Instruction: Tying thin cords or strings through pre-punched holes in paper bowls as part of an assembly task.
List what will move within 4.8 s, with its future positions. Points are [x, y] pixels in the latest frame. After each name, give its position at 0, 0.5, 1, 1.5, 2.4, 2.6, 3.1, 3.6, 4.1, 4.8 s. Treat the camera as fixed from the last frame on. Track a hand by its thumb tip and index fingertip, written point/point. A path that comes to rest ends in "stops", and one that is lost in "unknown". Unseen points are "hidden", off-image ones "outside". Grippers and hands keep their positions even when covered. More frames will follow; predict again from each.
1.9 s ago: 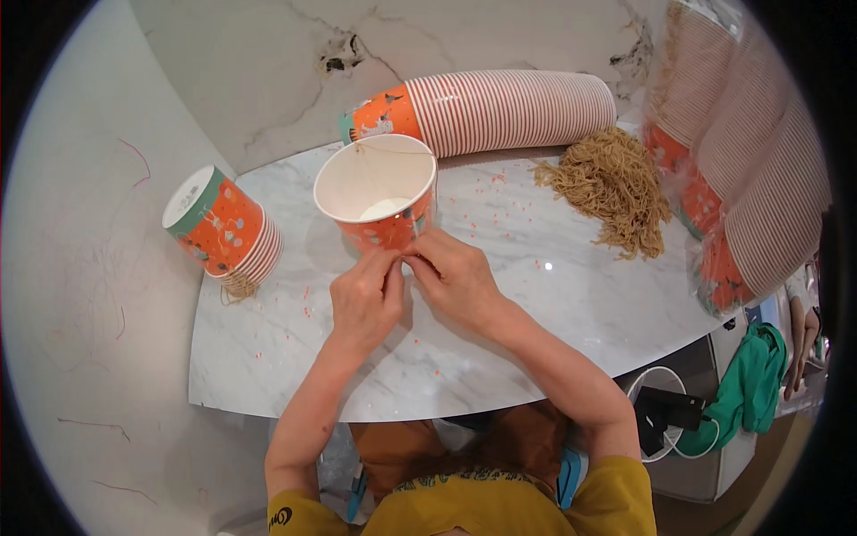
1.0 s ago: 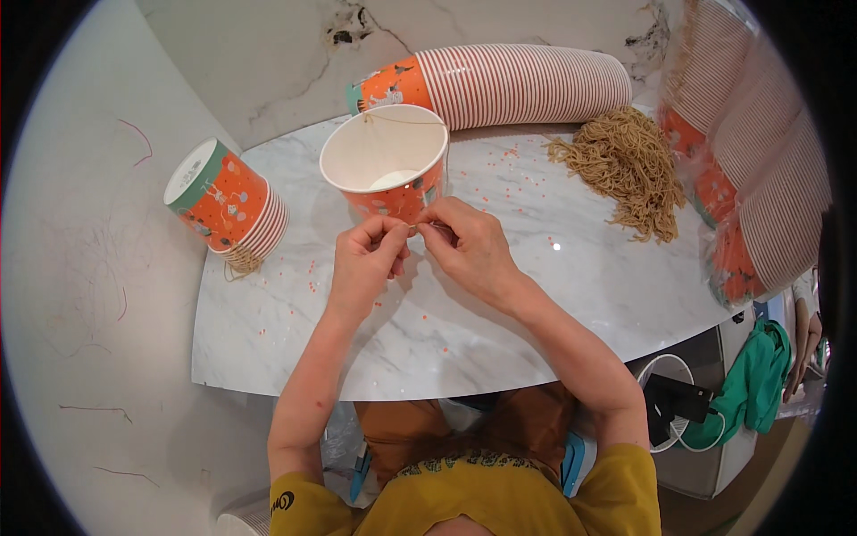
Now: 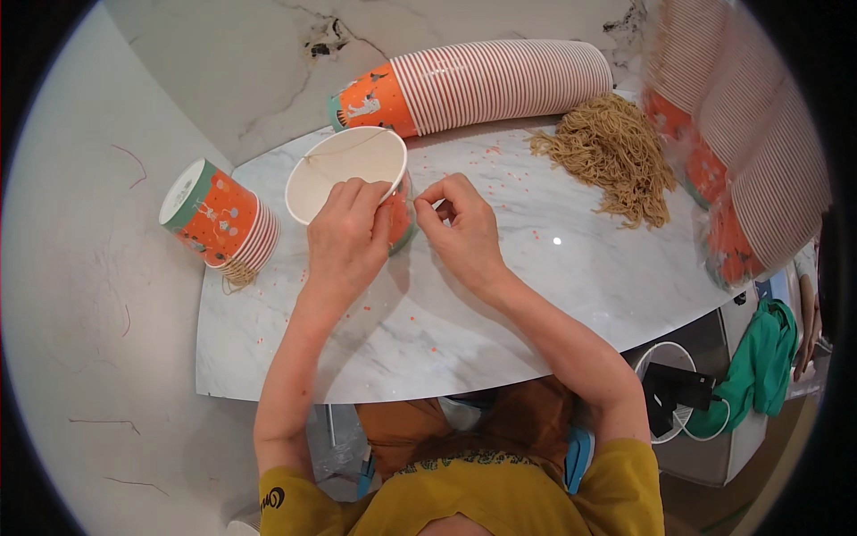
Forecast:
orange paper bowl: [354, 188] [354, 192] [359, 194] [360, 201] [361, 199] [355, 200] [360, 193] [378, 177] [387, 172] [390, 171]
thin tan string: [392, 134] [388, 138] [393, 139] [386, 142] [392, 139] [399, 143] [410, 143] [432, 144] [442, 147] [410, 181]
left hand: [383, 208]/[386, 193] [390, 216]/[391, 200] [395, 217]/[397, 202] [391, 209]/[398, 212] [341, 190]/[337, 193] [357, 242]/[355, 241] [391, 262]/[391, 254] [391, 221]/[393, 220] [376, 216]/[381, 216] [372, 220]/[374, 218]
right hand: [417, 206]/[427, 205] [415, 210]/[423, 208] [413, 211]/[421, 210] [410, 214]/[419, 212] [426, 216]/[429, 210] [424, 211]/[428, 209] [395, 226]/[403, 232] [402, 234]/[410, 229] [422, 230]/[423, 222] [404, 261]/[400, 247]

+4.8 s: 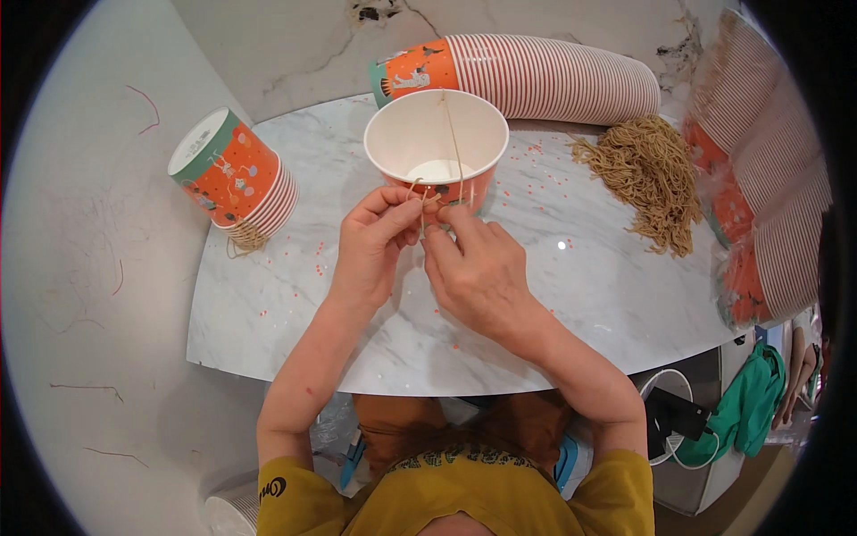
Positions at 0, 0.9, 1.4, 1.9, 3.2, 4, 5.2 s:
thin tan string: [459, 166] [459, 166] [431, 167] [431, 128] [444, 161] [446, 164] [454, 165]
left hand: [412, 201]/[413, 199] [423, 215]/[420, 208] [409, 205]/[406, 204] [395, 198]/[391, 194] [388, 205]/[387, 206] [415, 216]/[419, 212] [407, 205]/[415, 190]
right hand: [440, 250]/[439, 235] [436, 211]/[441, 206] [427, 240]/[432, 234] [413, 185]/[417, 182] [441, 205]/[437, 198] [435, 224]/[434, 209] [443, 219]/[447, 212]

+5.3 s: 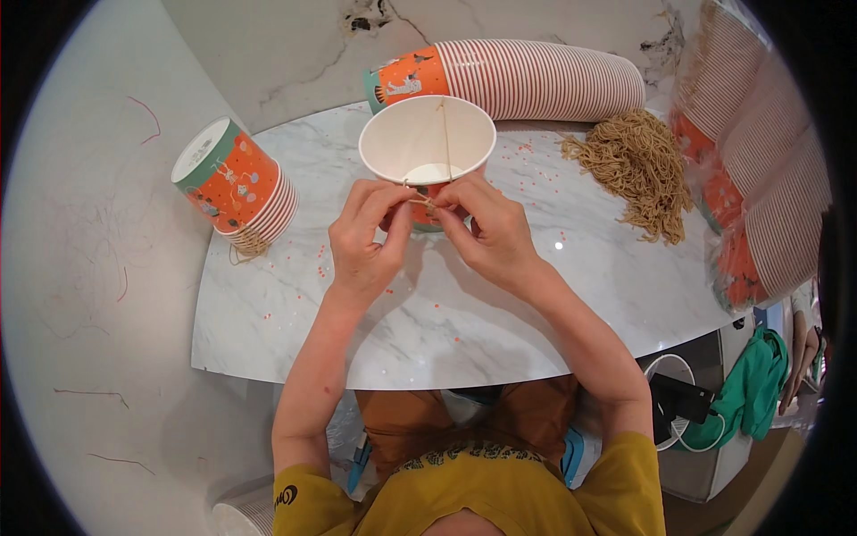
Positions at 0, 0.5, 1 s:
orange paper bowl: [427, 157] [422, 159] [409, 161]
left hand: [405, 205]/[411, 191] [405, 223]/[410, 213] [403, 222]/[407, 212]

